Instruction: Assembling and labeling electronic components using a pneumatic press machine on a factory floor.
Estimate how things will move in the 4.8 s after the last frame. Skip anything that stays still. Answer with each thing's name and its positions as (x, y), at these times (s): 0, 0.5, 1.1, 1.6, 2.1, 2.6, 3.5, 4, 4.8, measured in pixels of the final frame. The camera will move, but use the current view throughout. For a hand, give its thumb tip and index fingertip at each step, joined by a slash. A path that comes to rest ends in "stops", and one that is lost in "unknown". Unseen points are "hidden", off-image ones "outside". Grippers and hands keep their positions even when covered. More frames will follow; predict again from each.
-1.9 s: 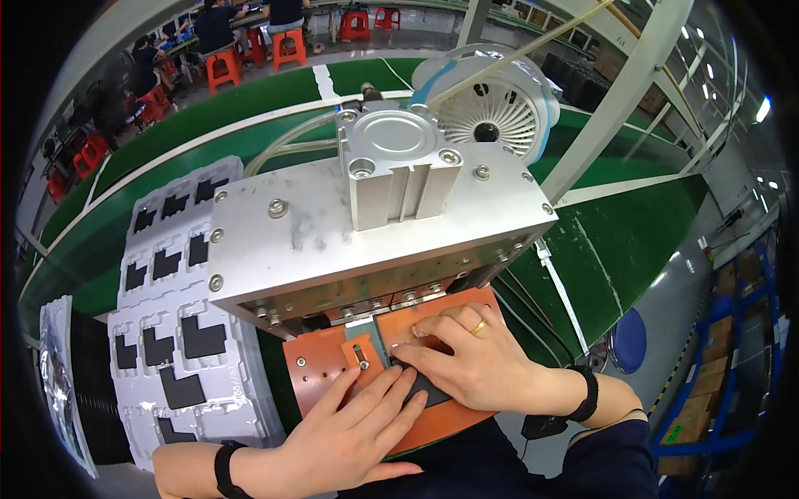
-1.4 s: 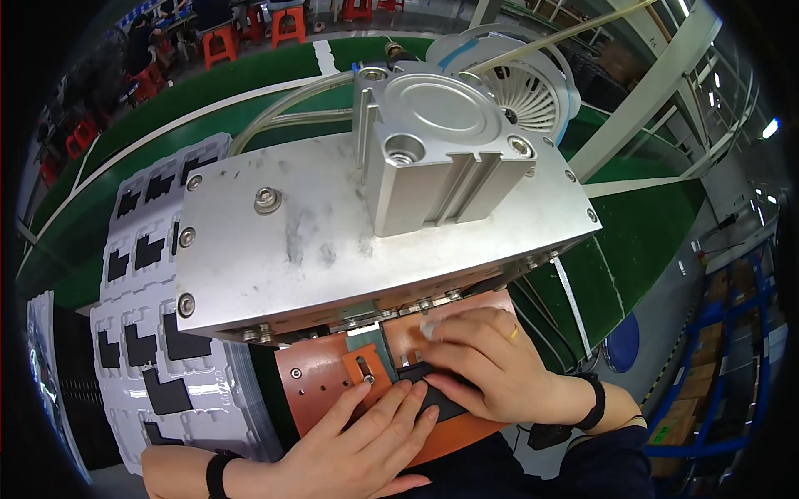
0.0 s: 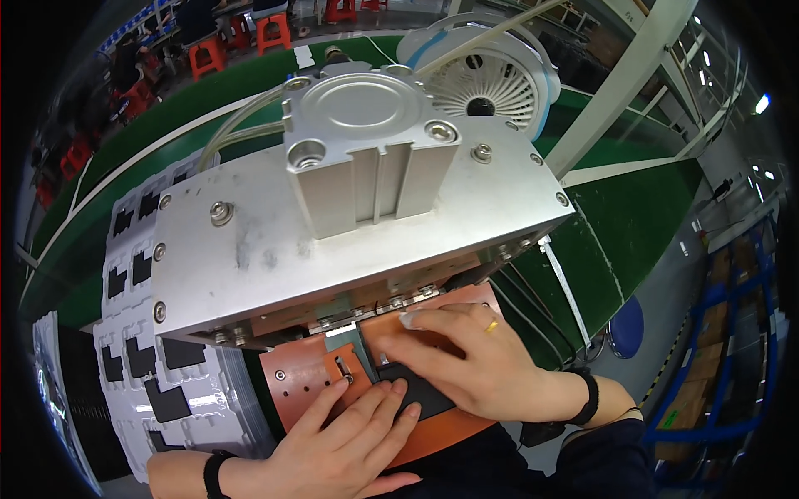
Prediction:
black L-shaped battery cell: (418, 390) (401, 356) (412, 365) (416, 375) (402, 350) (409, 424) (141, 449) (148, 444) (136, 447)
left hand: (417, 475)/(410, 412) (411, 470)/(400, 387) (415, 465)/(401, 394) (413, 465)/(402, 396) (410, 450)/(407, 383) (414, 459)/(415, 414) (131, 431)/(125, 426) (128, 429)/(134, 432) (190, 414)/(171, 391)
right hand: (426, 368)/(393, 341) (436, 385)/(426, 358) (436, 383)/(426, 353) (438, 386)/(428, 354) (434, 375)/(433, 350) (436, 429)/(445, 402) (451, 383)/(457, 368) (452, 384)/(458, 374) (424, 401)/(419, 389)

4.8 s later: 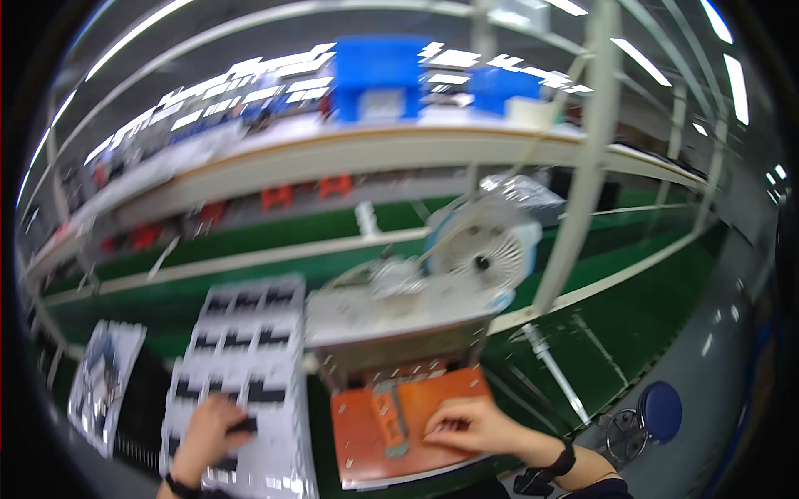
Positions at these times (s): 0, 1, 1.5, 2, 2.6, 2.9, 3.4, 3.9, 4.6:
black L-shaped battery cell: (241, 427) hidden hidden (461, 427) (440, 430) (438, 433) (437, 435) (437, 437) (438, 442)
left hand: (249, 442)/(241, 421) (425, 470)/(440, 435) (462, 428)/(467, 405) (448, 457)/(452, 430) (433, 496)/(428, 442) stops
right hand: (432, 440)/(430, 433) (437, 408)/(439, 391) (490, 402)/(487, 386) (459, 439)/(454, 420) (435, 415)/(426, 403) (436, 420)/(418, 406) (436, 414)/(426, 399) (437, 421)/(421, 406) (438, 417)/(417, 404)

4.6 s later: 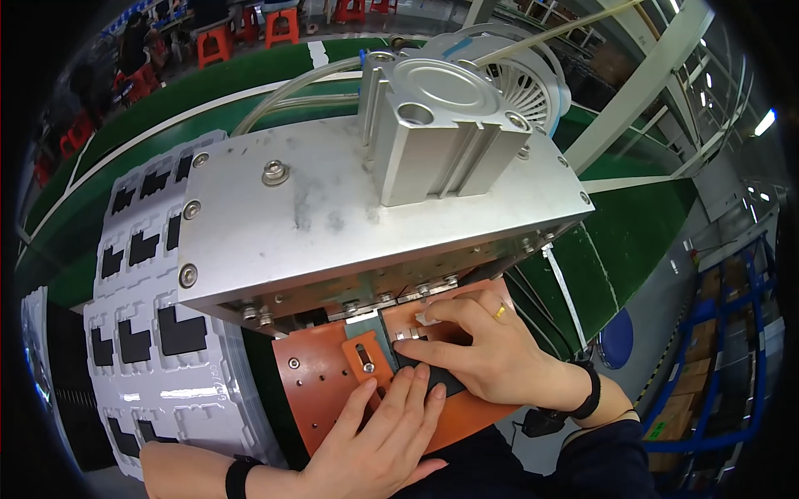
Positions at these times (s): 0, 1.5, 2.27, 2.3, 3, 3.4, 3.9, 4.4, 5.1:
black L-shaped battery cell: (124, 439) (124, 439) (124, 439) (124, 439) (124, 439) (124, 439) (124, 439) (124, 439) (106, 436)
black L-shaped battery cell: (431, 374) (427, 380) (415, 353) (412, 352) (427, 395) (223, 410) (226, 414) (226, 414) (211, 417)
white plastic tray of cells: (162, 380) (162, 380) (162, 380) (162, 380) (162, 380) (162, 380) (162, 380) (145, 387) (129, 406)
right hand: (442, 352)/(412, 336) (450, 377)/(442, 348) (450, 372)/(445, 347) (449, 371)/(445, 348) (458, 434)/(461, 379) (468, 392)/(471, 373) (477, 381)/(479, 373) (469, 391)/(470, 382) (471, 390)/(473, 384)

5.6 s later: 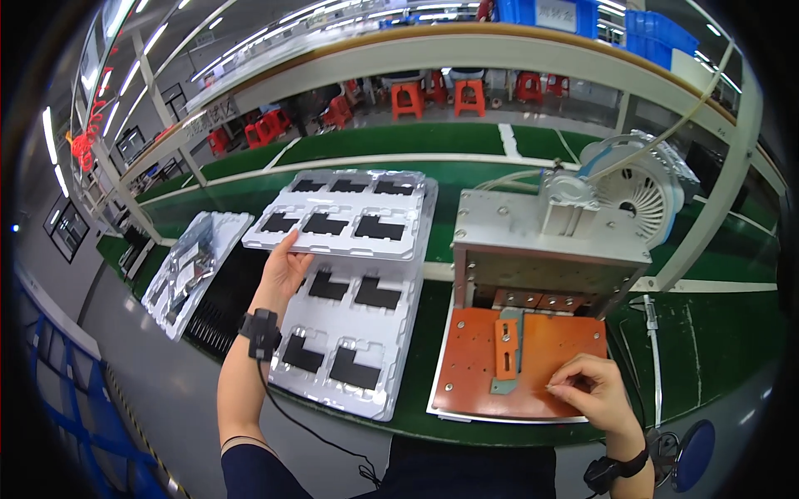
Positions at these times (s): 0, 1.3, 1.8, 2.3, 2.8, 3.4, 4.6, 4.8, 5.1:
black L-shaped battery cell: (278, 223) (318, 233) stops
black L-shaped battery cell: (378, 228) (396, 234) stops
white plastic tray of cells: (340, 207) (368, 213) stops
black L-shaped battery cell: hidden (282, 281) (285, 283) (289, 286) (359, 314) (524, 362) (535, 371) stops
left hand: (292, 232)/(297, 227) (358, 251)/(361, 247) (321, 254)/(317, 253) (303, 267)/(291, 272) (355, 269)/(329, 278) (398, 269)/(399, 264) (465, 411)/(478, 380) (495, 454)/(531, 392) (489, 457)/(524, 395)
right hand: (554, 391)/(554, 385) (541, 395)/(541, 389) (539, 398)/(540, 391) (540, 393)/(541, 387) (555, 375)/(554, 342) (553, 372)/(549, 363) (553, 362)/(576, 337) (540, 364)/(539, 346) (540, 365)/(532, 346)

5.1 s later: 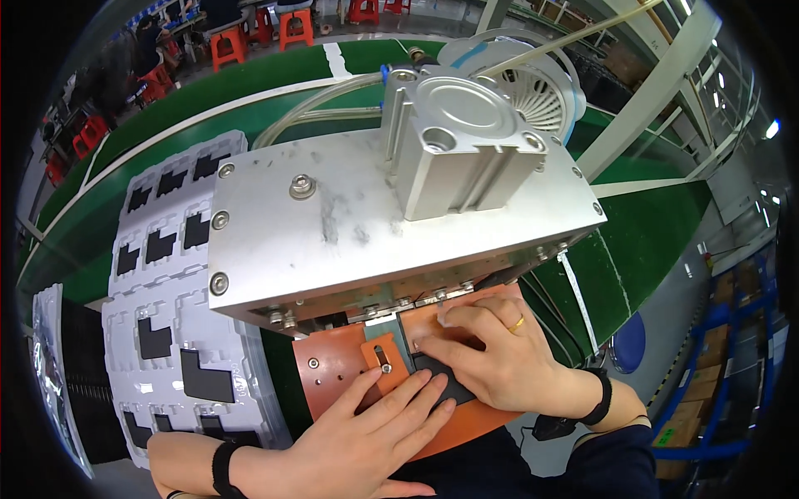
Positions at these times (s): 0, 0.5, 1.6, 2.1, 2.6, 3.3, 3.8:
black L-shaped battery cell: (444, 379) (443, 377) (445, 379) (444, 378) (441, 378) (429, 344) (437, 355)
left hand: (437, 489)/(443, 409) (442, 486)/(447, 408) (440, 485)/(445, 409) (435, 486)/(440, 412) (432, 486)/(436, 409) (427, 467)/(423, 373) (429, 464)/(436, 376)
right hand: (450, 363)/(431, 346) (454, 359)/(443, 338) (461, 361)/(440, 344) (454, 361)/(427, 343) (451, 363)/(441, 325) (460, 372)/(453, 345) (462, 379)/(456, 349)

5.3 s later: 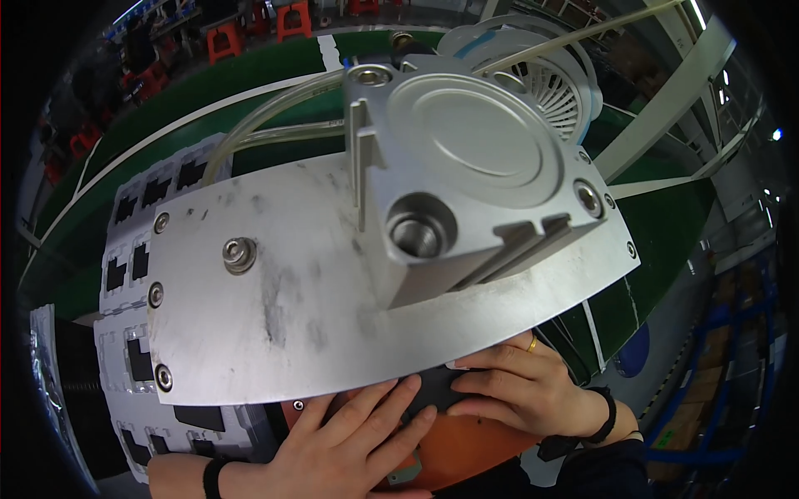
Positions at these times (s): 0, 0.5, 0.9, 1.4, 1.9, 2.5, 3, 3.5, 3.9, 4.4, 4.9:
black L-shaped battery cell: (433, 388) (457, 380) (299, 425) (123, 348) (112, 368) stops
black L-shaped battery cell: (198, 415) (198, 415) (198, 415) (198, 415) (217, 401) (208, 394) (204, 390) (195, 401) (489, 466) (481, 400) (459, 411)
left hand: (430, 497)/(420, 423) (409, 474)/(416, 410) (272, 434)/(264, 402) (113, 350)/(108, 347) (226, 376)/(210, 373) (234, 393)/(198, 373) (230, 401)/(194, 374) (207, 409)/(182, 401) (478, 465)/(479, 436) (394, 457)/(344, 375) (404, 463)/(368, 374)
right hand: (457, 411)/(466, 385) (465, 411)/(492, 397) (458, 452)/(479, 385) (478, 416)/(490, 401) (474, 426)/(486, 413) (468, 444)/(473, 431) (471, 442)/(476, 432) (474, 438)/(478, 421) (476, 471)/(478, 421) (491, 399)/(499, 372) (479, 429)/(472, 399)

